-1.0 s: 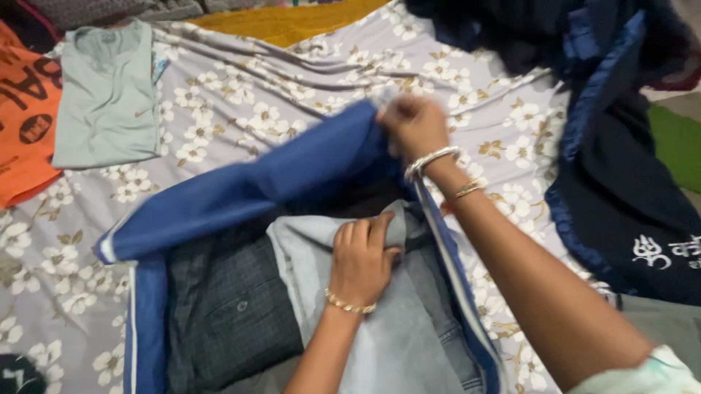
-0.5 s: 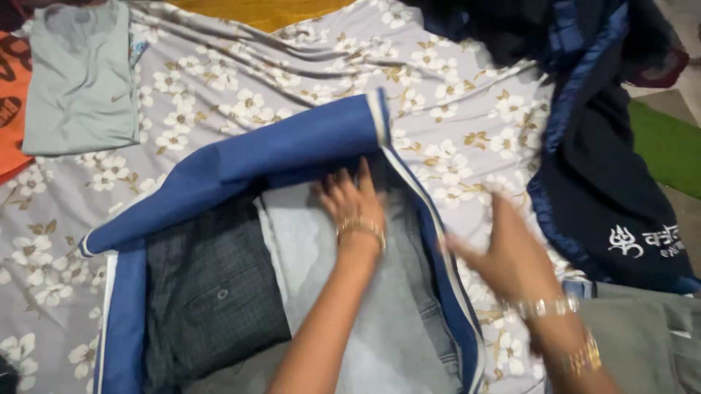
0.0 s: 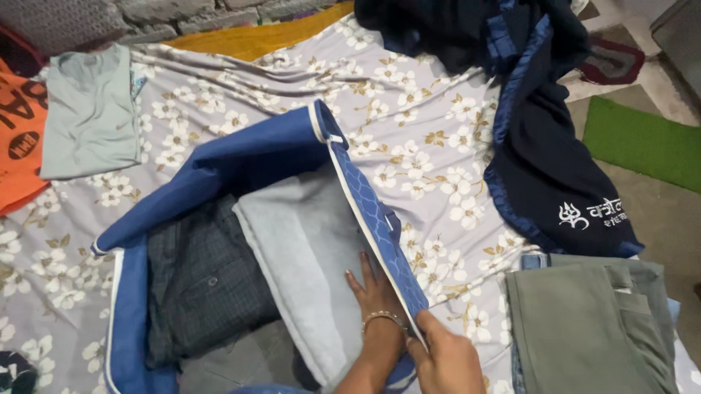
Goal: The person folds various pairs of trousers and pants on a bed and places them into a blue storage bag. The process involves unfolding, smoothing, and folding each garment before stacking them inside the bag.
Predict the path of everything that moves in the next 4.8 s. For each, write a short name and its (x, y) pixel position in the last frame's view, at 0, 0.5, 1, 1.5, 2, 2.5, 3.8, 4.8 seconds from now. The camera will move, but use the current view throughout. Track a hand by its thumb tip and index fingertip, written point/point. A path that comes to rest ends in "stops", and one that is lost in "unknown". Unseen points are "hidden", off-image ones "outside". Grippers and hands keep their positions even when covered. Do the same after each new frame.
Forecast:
light grey-blue folded jeans: (312, 268) (333, 265) (334, 284) (334, 284) (334, 284) (334, 284) hidden hidden
khaki folded trousers: (589, 331) (589, 331) (568, 342) (592, 348) outside (242, 386) (345, 259) (327, 263)
blue fabric storage bag: (263, 268) (279, 269) (272, 256) (272, 256) (272, 256) (272, 256) (269, 268) (260, 278)
left hand: (408, 293)/(391, 260) (391, 281)/(387, 266) outside outside outside/(359, 384) outside/(219, 343) (299, 252)/(296, 255) (377, 351)/(373, 314)
right hand: (412, 343)/(417, 309) (447, 358)/(442, 349) outside outside outside outside (412, 294)/(412, 280) (410, 355)/(424, 320)

